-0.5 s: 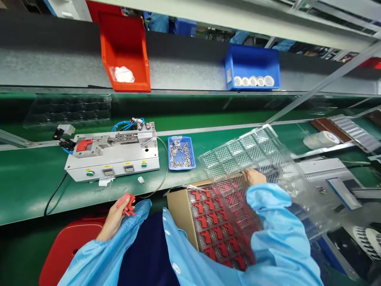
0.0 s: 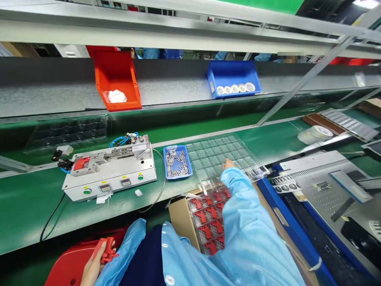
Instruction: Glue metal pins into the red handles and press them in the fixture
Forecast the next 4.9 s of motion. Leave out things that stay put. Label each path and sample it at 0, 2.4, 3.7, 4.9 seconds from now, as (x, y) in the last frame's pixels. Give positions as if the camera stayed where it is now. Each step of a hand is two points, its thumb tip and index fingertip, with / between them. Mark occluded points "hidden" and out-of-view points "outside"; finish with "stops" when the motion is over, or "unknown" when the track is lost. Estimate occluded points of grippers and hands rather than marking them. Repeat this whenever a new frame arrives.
clear plastic tray: (221, 160) (211, 147) stops
red plastic handle: (104, 246) (98, 197) (70, 176) (69, 178)
red plastic handle: (110, 255) (108, 197) hidden hidden
white glue bottle: (139, 193) (144, 188) (110, 177) (111, 179)
left hand: (107, 242)/(110, 244) (100, 192)/(97, 198) (66, 174)/(76, 171) (65, 178)/(76, 173)
right hand: (220, 159)/(222, 157) (137, 191)/(144, 181) (99, 175)/(108, 176) (101, 176)/(109, 177)

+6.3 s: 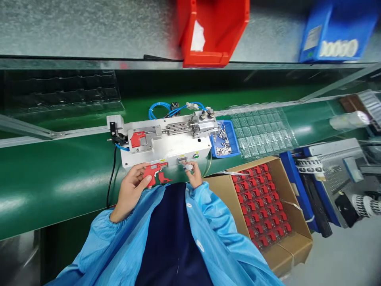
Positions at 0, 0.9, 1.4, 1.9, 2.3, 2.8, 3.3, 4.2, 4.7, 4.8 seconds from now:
red plastic handle: (152, 173) (160, 168) (154, 164) (152, 162) (159, 162) (154, 168) (155, 170) stops
small metal pin: hidden hidden hidden (218, 142) (211, 146) (181, 164) (182, 167) (186, 165) stops
left hand: (152, 173)/(148, 165) (160, 167)/(155, 160) (155, 162)/(150, 157) (153, 161)/(148, 156) (160, 162)/(157, 156) (153, 168)/(152, 161) (155, 171)/(154, 163) (157, 169)/(156, 162) stops
right hand: (184, 169)/(186, 165) (221, 135)/(220, 138) (215, 142)/(216, 141) (214, 136)/(218, 139) (210, 148)/(209, 144) (179, 165)/(181, 163) (180, 168)/(182, 165) (184, 164)/(186, 162) stops

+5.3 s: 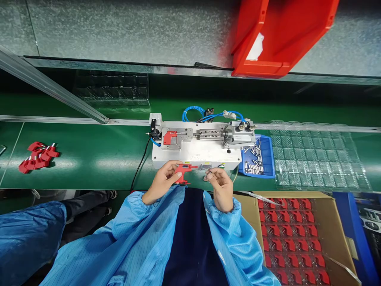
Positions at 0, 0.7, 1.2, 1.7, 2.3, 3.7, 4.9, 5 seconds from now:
red plastic handle: (182, 171) (183, 171) (182, 171) (181, 170) (182, 170) (160, 157) (170, 135) (171, 134)
red handle with metal pin: (170, 137) (170, 137) (170, 137) (170, 137) (170, 137) (170, 137) (201, 150) (203, 151)
small metal pin: (210, 174) (210, 174) (209, 174) (209, 173) (207, 173) (186, 131) hidden hidden
left hand: (182, 171)/(181, 164) (183, 171)/(182, 163) (182, 170)/(182, 163) (181, 169)/(181, 162) (182, 170)/(182, 163) (165, 158)/(166, 154) (171, 137)/(173, 130) (171, 137)/(172, 130)
right hand: (208, 173)/(209, 171) (207, 172)/(209, 171) (207, 172)/(208, 171) (207, 171)/(209, 171) (204, 175)/(206, 173) (187, 133)/(183, 132) (204, 150)/(202, 148) (205, 152)/(203, 150)

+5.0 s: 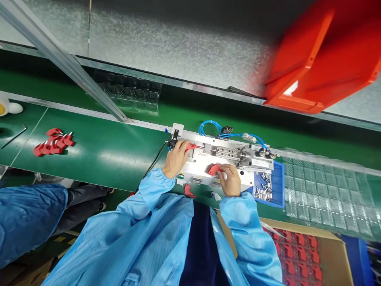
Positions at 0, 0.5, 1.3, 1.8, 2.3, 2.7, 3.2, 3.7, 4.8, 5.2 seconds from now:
red handle with metal pin: (214, 169) (212, 172) (212, 172) (210, 201) (201, 210) (198, 207) (197, 210) (198, 208) (196, 213) (196, 212)
left hand: (186, 150)/(188, 142) (177, 173)/(177, 174) (205, 184)/(205, 181) (218, 199)/(219, 199) (205, 207)/(212, 207) (209, 213)/(199, 201) (203, 216)/(203, 201) (205, 214)/(203, 201) (204, 205)/(203, 203) (204, 205)/(204, 202)
right hand: (217, 170)/(215, 168) (242, 191)/(240, 192) (235, 191)/(233, 192) (226, 208)/(225, 200) (211, 210)/(210, 199) (206, 210)/(206, 201) (209, 211)/(206, 200) (209, 210)/(208, 201) (206, 204)/(205, 198) (207, 203)/(205, 197)

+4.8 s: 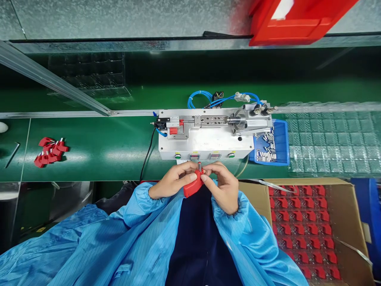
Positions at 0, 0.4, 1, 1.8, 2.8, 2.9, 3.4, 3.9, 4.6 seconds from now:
red handle with metal pin: (194, 184) (194, 183) (194, 181) (197, 185) (148, 167) (147, 162) (119, 156) (114, 153) (106, 149)
left hand: (198, 174)/(200, 174) (199, 174)/(201, 173) (199, 172)/(200, 170) (200, 174)/(200, 175) (152, 154)/(157, 150) (149, 152)/(150, 152) (123, 153)/(120, 152) unknown
right hand: (201, 173)/(201, 168) (202, 172)/(201, 167) (201, 169)/(200, 166) (202, 172)/(201, 169) (199, 171)/(197, 170) (199, 171)/(197, 171) (202, 172)/(201, 172) (199, 173)/(198, 173) (216, 174)/(223, 170)

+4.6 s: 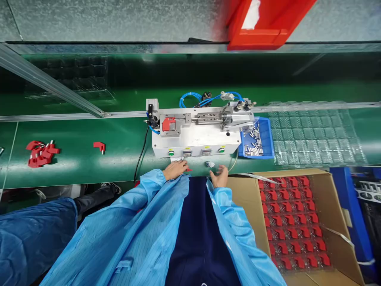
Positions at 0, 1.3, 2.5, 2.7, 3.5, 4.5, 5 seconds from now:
white glue bottle: (210, 164) (228, 176) (223, 175) (224, 175) (217, 166) (203, 166) (203, 166)
left hand: (188, 171)/(187, 169) (187, 168)/(191, 176) (186, 165)/(189, 174) (186, 164)/(189, 174) (188, 159)/(190, 167) (191, 158)/(193, 164) (190, 157)/(192, 163)
right hand: (209, 169)/(215, 165) (222, 176)/(220, 167) (216, 172)/(215, 169) (217, 171)/(216, 169) (213, 170)/(214, 164) (200, 167)/(201, 164) (201, 168)/(199, 164)

